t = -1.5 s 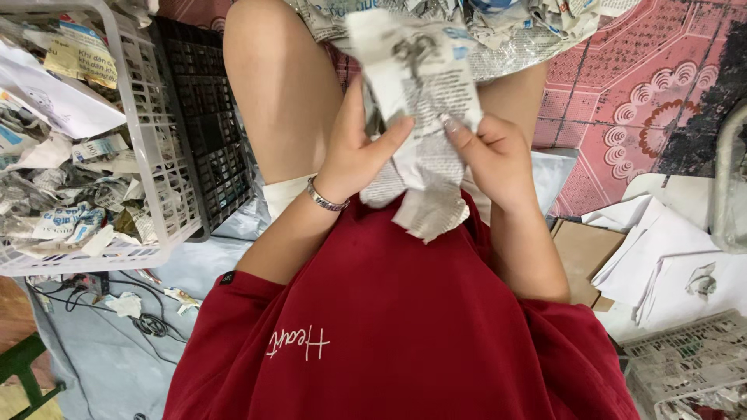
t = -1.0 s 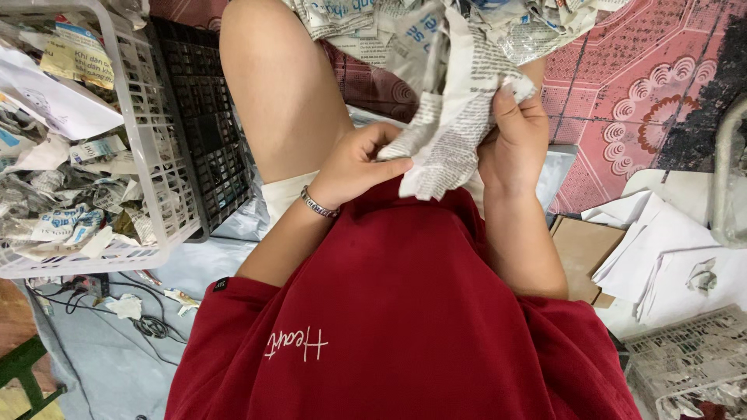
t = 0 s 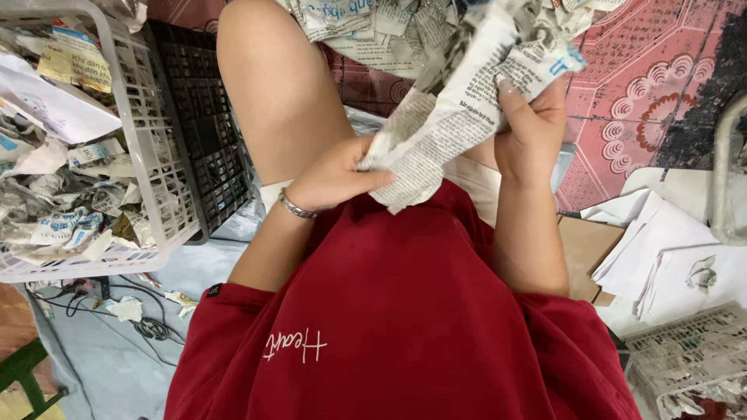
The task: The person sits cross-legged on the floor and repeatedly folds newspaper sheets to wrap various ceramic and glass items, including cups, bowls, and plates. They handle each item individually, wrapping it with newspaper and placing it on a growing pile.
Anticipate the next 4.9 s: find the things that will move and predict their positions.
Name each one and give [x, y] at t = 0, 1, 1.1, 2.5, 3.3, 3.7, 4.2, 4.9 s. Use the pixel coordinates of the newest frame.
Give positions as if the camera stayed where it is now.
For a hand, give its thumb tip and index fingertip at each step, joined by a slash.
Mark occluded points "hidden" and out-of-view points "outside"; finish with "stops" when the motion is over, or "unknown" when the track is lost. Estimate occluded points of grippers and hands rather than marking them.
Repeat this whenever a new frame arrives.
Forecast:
newspaper sheet with blue headline and photo: [467, 105] [485, 96] [491, 97] [447, 118] [434, 114] [412, 116] [421, 161] [415, 149]
left hand: [394, 181]/[402, 156] [431, 175]/[428, 142] [428, 172]/[433, 149] [407, 153]/[422, 133] [392, 141]/[406, 128] [371, 137]/[375, 141] [380, 157]/[392, 151] [373, 144]/[388, 132]
right hand: [505, 90]/[522, 53] [521, 88]/[532, 72] [530, 86]/[544, 69] [480, 126]/[482, 111] [489, 112]/[493, 87] [487, 174]/[521, 67] [483, 146]/[483, 141] [474, 157]/[471, 142]

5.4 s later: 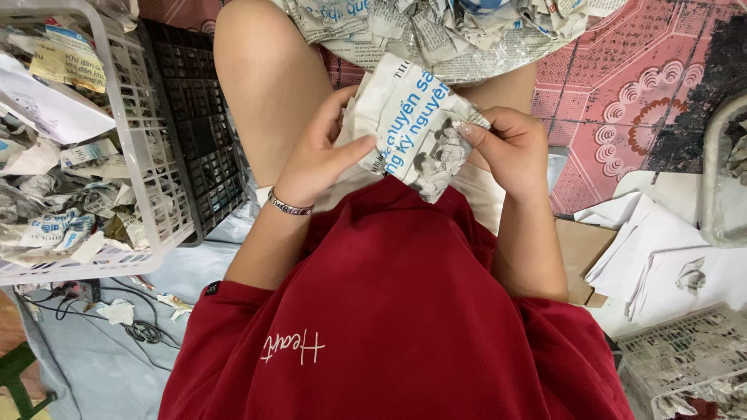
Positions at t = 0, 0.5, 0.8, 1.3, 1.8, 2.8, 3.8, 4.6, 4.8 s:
newspaper sheet with blue headline and photo: [414, 126] [432, 81] [413, 90] [386, 95] [414, 125] [444, 96] [427, 91] [441, 87] [435, 106]
left hand: [369, 141]/[365, 92] [344, 133]/[350, 73] [379, 132]/[361, 81] [374, 117]/[351, 68] [389, 140]/[377, 84] [417, 155]/[424, 156] [420, 164]/[418, 163] [416, 157]/[419, 161] [417, 176]/[416, 158]
right hand: [463, 131]/[465, 124] [477, 109]/[477, 107] [464, 117]/[464, 112] [449, 130]/[458, 101] [437, 149]/[449, 74] [480, 112]/[480, 101] [456, 104]/[456, 85] [490, 95]/[475, 108] [483, 101]/[471, 105]

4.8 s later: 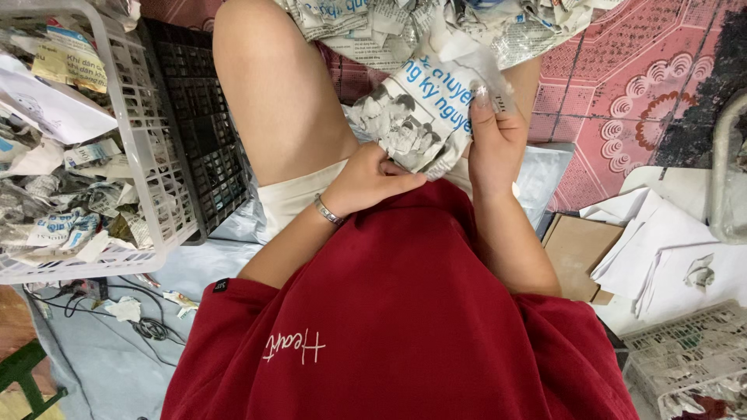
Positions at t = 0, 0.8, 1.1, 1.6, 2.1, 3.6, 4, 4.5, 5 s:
newspaper sheet with blue headline and photo: [434, 103] [428, 98] [402, 137] [400, 133] [406, 144] [407, 130] [379, 106] [335, 115] [325, 75]
left hand: [418, 174]/[416, 155] [397, 132]/[401, 117] [386, 135]/[395, 113] [390, 136]/[397, 121] [396, 153]/[400, 128] [378, 127]/[366, 95] [354, 112]/[357, 108] [312, 125]/[311, 120] [270, 155]/[270, 48]
right hand: [483, 97]/[471, 101] [438, 119]/[447, 85] [426, 150]/[418, 129] [433, 148]/[412, 125] [437, 154]/[436, 101] [444, 115]/[440, 102] [422, 90]/[422, 65] [363, 110]/[369, 24] [365, 85]/[364, 53]

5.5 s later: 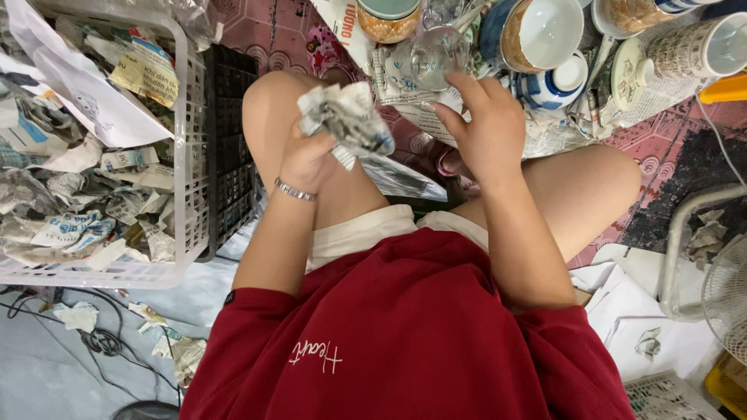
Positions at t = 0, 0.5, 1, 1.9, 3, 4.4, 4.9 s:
newspaper sheet with blue headline and photo: [347, 119] [400, 78] [400, 67] [393, 82] [409, 97] stops
clear drinking glass: [432, 61] [457, 115] [438, 82] [434, 64] [433, 77] stops
left hand: [338, 133]/[336, 93] [389, 83]/[385, 64] [396, 77]/[388, 58] [380, 78]/[359, 66] [381, 67]/[378, 63] [311, 54]/[331, 57] [324, 51]/[343, 58]
right hand: [435, 110]/[455, 81] [463, 147]/[481, 147] [444, 119]/[465, 115] [428, 97]/[451, 85] [455, 100]/[511, 29] outside outside

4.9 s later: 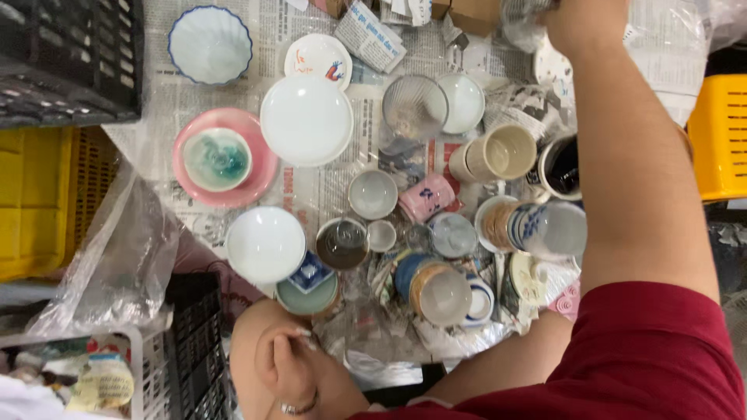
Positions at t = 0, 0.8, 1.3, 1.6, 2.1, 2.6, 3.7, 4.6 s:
crumpled newspaper wrapper: [528, 21] outside outside outside outside outside outside outside
left hand: [278, 335]/[296, 333] outside/[382, 389] outside outside outside/[388, 415] outside/[428, 409] outside outside/[426, 416]
right hand: [548, 14]/[561, 10] outside outside outside outside outside outside/[469, 417] outside

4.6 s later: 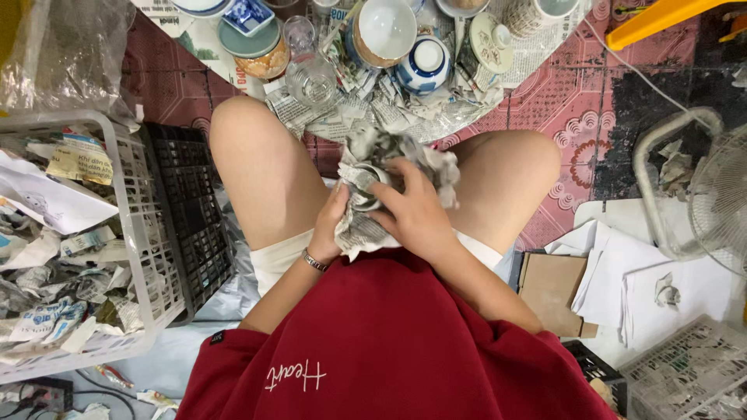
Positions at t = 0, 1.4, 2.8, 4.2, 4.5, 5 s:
crumpled newspaper wrapper: [385, 181] [368, 188] [380, 201] [386, 205] [408, 210] [423, 215]
left hand: [341, 184]/[364, 176] [338, 164]/[361, 158] [354, 192]/[349, 162] [357, 217]/[367, 203] [363, 210]/[330, 186] [370, 222]/[367, 212]
right hand: [371, 216]/[372, 185] outside [388, 250]/[415, 173] [423, 200]/[441, 166] [452, 174]/[444, 172] [464, 174]/[459, 165]

